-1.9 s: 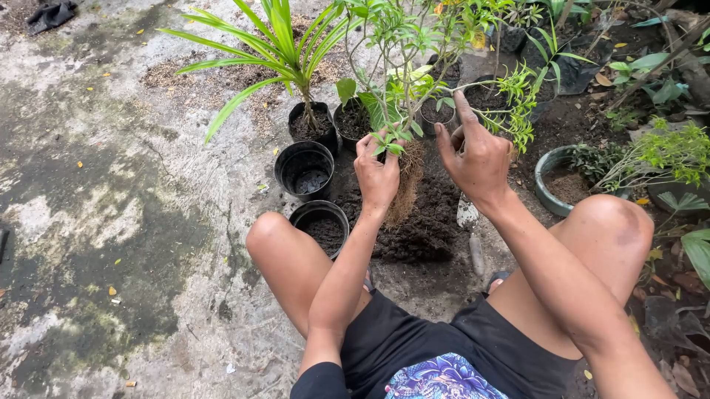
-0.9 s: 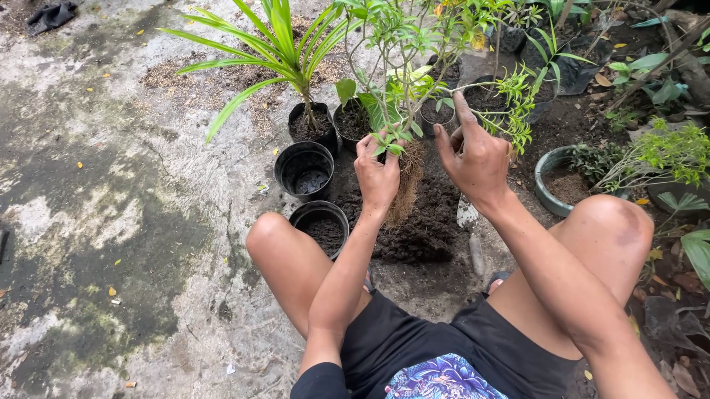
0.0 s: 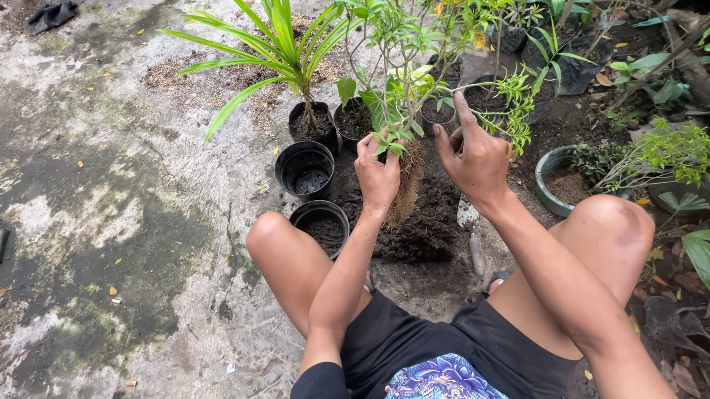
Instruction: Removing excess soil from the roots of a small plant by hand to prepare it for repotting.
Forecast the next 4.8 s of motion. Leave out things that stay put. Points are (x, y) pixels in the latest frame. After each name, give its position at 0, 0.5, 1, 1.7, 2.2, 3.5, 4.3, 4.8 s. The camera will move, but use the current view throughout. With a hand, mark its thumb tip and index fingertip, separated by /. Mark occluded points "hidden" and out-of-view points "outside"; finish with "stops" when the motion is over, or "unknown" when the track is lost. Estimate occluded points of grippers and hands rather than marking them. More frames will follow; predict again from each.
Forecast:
small leafy plant with bare roots: (413, 111) (422, 109) (421, 112) (403, 110) (401, 109) stops
left hand: (405, 143)/(397, 127) (407, 146)/(401, 129) (412, 147)/(398, 129) (413, 143)/(400, 150) (404, 140)/(396, 147) (394, 135)/(386, 139) stops
right hand: (440, 124)/(457, 90) (464, 104)/(479, 75) (452, 117)/(458, 101) (449, 127)/(437, 114) (454, 112)/(449, 97) (453, 122)/(469, 126) (451, 124)/(457, 120) (450, 126)/(455, 118)

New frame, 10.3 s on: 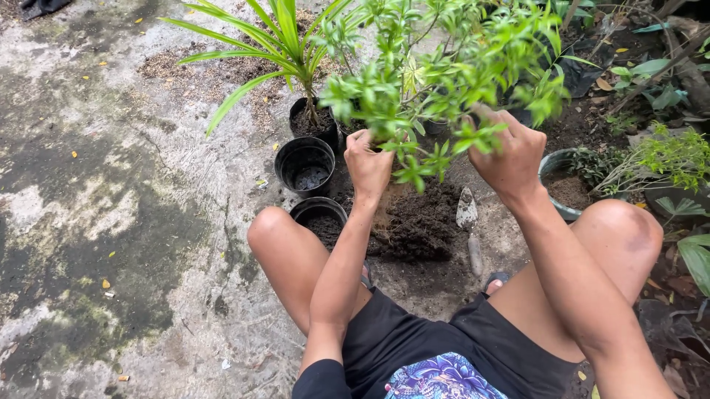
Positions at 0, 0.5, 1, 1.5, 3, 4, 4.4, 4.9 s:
right hand: (472, 115)/(475, 108) (470, 117)/(465, 117) (466, 122)/(468, 101) (460, 129)/(459, 99) (461, 132)/(460, 100) (439, 139)/(452, 104) (438, 140)/(451, 107) (434, 144)/(452, 129)

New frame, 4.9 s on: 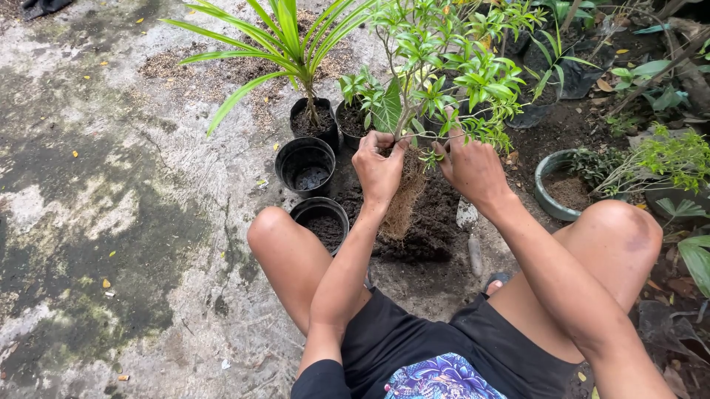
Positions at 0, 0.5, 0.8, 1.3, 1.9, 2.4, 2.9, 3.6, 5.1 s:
small leafy plant with bare roots: (408, 107) (409, 107) (409, 107) (409, 106) (409, 105) (401, 105) (427, 110) (432, 113) (435, 113)
left hand: (411, 140)/(395, 142) (411, 140)/(395, 142) (411, 140)/(396, 142) (411, 141)/(395, 141) (401, 140)/(394, 139) (411, 136)/(413, 138) (424, 161)/(432, 157) (423, 153)/(424, 149) (423, 154)/(425, 149)
right hand: (435, 145)/(453, 130) (436, 144)/(454, 131) (438, 145)/(454, 131) (438, 145)/(453, 136) (454, 136)/(452, 124) (456, 126)/(455, 123) (469, 111)/(464, 103) (466, 130)/(459, 107) (469, 131)/(464, 116)

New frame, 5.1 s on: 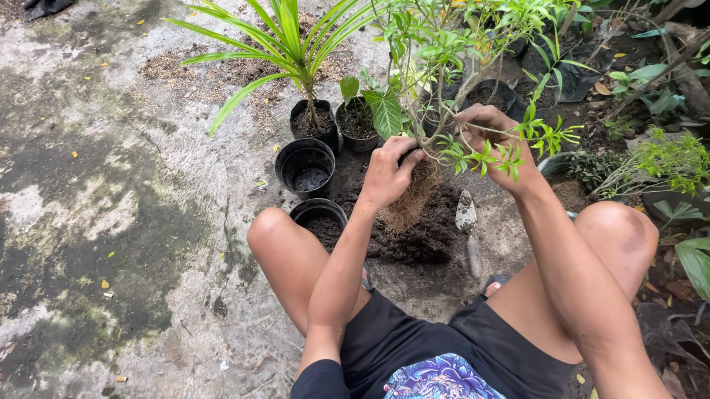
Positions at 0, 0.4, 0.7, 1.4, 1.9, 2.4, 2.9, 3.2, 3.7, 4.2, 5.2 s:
right hand: (467, 131)/(462, 117) (465, 132)/(459, 117) (466, 133)/(461, 118) (464, 133)/(458, 117) (463, 131)/(458, 117) (462, 132)/(457, 118) (462, 132)/(458, 119) (465, 132)/(459, 121) (465, 129)/(467, 125) (472, 131)/(464, 128) (500, 111)/(507, 110)

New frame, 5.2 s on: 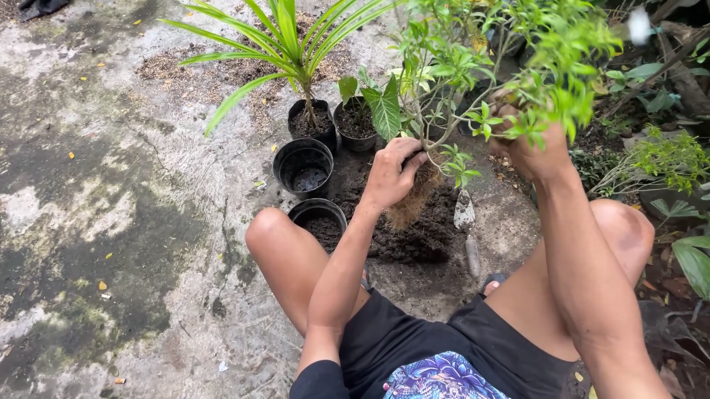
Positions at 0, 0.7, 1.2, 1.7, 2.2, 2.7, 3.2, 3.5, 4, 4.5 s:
small leafy plant with bare roots: (446, 114) (446, 113) (447, 108) (446, 109) (444, 110) (443, 114) (440, 116) (438, 115) (435, 114) (432, 105)
right hand: (500, 110)/(506, 109) (504, 100)/(507, 97) (520, 94)/(518, 88) (513, 109)/(523, 102) (504, 123)/(495, 88) (488, 120)/(494, 113) (510, 139)/(494, 112) (481, 138)/(486, 117) (492, 130)/(486, 117) (499, 104)/(501, 88)

